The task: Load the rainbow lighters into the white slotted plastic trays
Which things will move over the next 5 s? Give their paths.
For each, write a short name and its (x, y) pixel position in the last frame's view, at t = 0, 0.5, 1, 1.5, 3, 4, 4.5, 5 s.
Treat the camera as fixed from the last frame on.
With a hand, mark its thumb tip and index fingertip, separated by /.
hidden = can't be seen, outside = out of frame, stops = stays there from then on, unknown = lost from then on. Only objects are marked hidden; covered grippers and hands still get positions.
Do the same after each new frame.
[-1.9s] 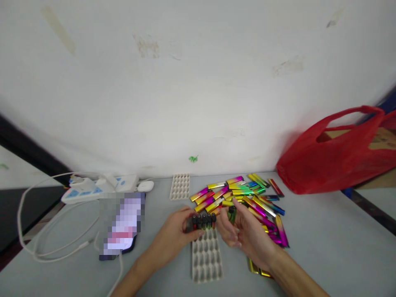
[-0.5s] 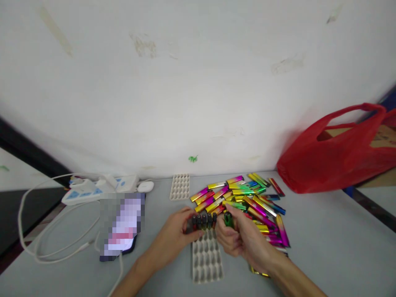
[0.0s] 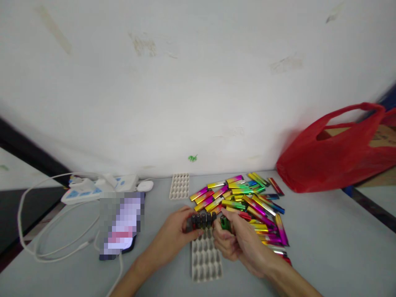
green and gold metallic lighter: (225, 223) (225, 221) (226, 223) (225, 222) (199, 238) (195, 230) stops
left hand: (203, 232)/(201, 227) (202, 232)/(202, 226) (203, 232)/(202, 227) (203, 232)/(202, 226) (200, 250)/(200, 221) stops
right hand: (220, 209)/(228, 237) (222, 206)/(229, 236) (220, 207)/(229, 237) (221, 208)/(229, 236) (199, 250)/(194, 237) (208, 236)/(201, 220) (233, 213)/(233, 209) (226, 207)/(227, 208)

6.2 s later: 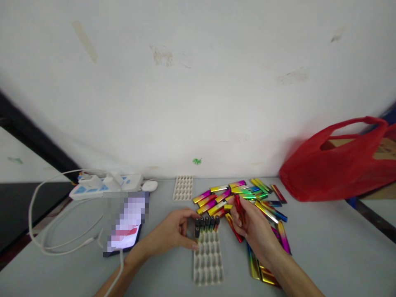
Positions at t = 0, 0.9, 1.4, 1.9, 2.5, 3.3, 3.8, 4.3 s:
red and gold metallic lighter: (239, 210) (236, 218) (229, 234) (227, 233) (226, 232) (226, 236) (225, 230) (222, 234)
right hand: (239, 196)/(231, 205) (233, 203)/(241, 230) (226, 217)/(236, 249) (225, 217)/(232, 248) (222, 215)/(231, 247) (221, 221)/(230, 250) (224, 213)/(225, 244) (225, 241)/(216, 237)

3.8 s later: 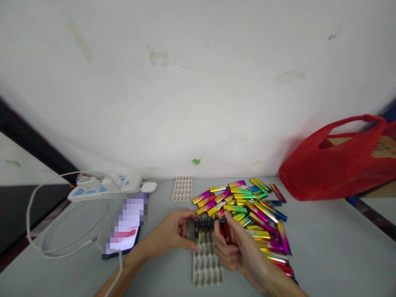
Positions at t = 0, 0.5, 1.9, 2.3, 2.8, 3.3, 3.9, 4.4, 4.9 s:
red and gold metallic lighter: (225, 230) (221, 234) (203, 236) stops
green and gold metallic lighter: hidden hidden hidden hidden hidden hidden hidden (232, 205) (243, 216)
left hand: (201, 254)/(201, 225) (202, 255)/(201, 226) (203, 254)/(200, 228) (202, 254)/(202, 227) (201, 255)/(203, 225) (202, 255)/(201, 225) (203, 255)/(200, 225) (205, 236)/(208, 211) (209, 238)/(212, 215)
right hand: (223, 213)/(224, 244) (224, 241)/(215, 237) (206, 244)/(199, 235) (206, 247)/(198, 234) (207, 244)/(200, 235) (237, 210)/(232, 201) (240, 212)/(234, 207) (232, 205)/(228, 198) (238, 203)/(233, 214)

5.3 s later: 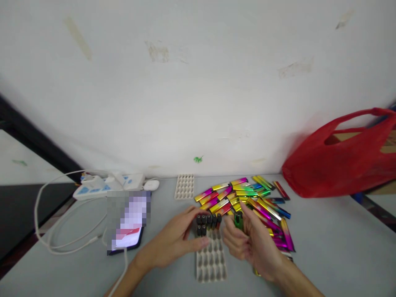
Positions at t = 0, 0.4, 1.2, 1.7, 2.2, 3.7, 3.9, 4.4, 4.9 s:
green and gold metallic lighter: (239, 220) (228, 225) (226, 234) (227, 234) (227, 232) (221, 229) (215, 230) (213, 230) (211, 233)
left hand: (212, 241)/(215, 215) (214, 256)/(214, 221) (210, 257)/(215, 221) stops
right hand: (239, 201)/(243, 236) (228, 209)/(231, 241) (223, 218)/(228, 247) (224, 215)/(229, 247) (225, 217)/(230, 248) (216, 236)/(216, 230) (208, 237)/(211, 229) (206, 239)/(206, 228) (205, 242)/(204, 230)

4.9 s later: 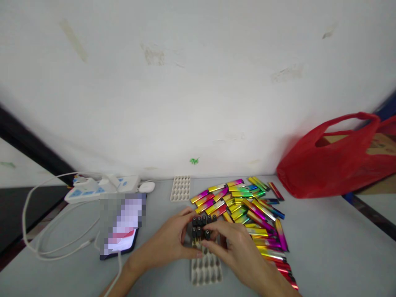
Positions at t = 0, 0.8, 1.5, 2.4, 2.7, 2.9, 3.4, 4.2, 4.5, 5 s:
magenta and gold metallic lighter: hidden hidden (247, 202) (234, 214) (231, 214) (234, 218) (228, 226) (222, 233) stops
right hand: (199, 245)/(200, 233) (241, 204)/(243, 197) (239, 197)/(243, 200) (230, 203)/(225, 215) (231, 202)/(221, 218) (234, 201)/(237, 234) (224, 210)/(233, 240) (219, 217)/(227, 247) stops

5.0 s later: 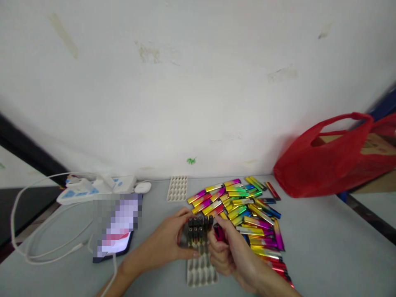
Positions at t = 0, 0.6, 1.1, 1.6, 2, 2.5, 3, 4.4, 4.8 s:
magenta and gold metallic lighter: (218, 233) (220, 233) (220, 232) (220, 233) (220, 233) (220, 233) (220, 233) (217, 231) (210, 239)
right hand: (215, 215)/(224, 247) (216, 216)/(223, 247) (216, 215)/(224, 246) (215, 216)/(224, 248) (215, 216)/(224, 247) (215, 218)/(223, 247) (215, 217)/(223, 247) (211, 237)/(208, 230) (205, 250)/(205, 238)

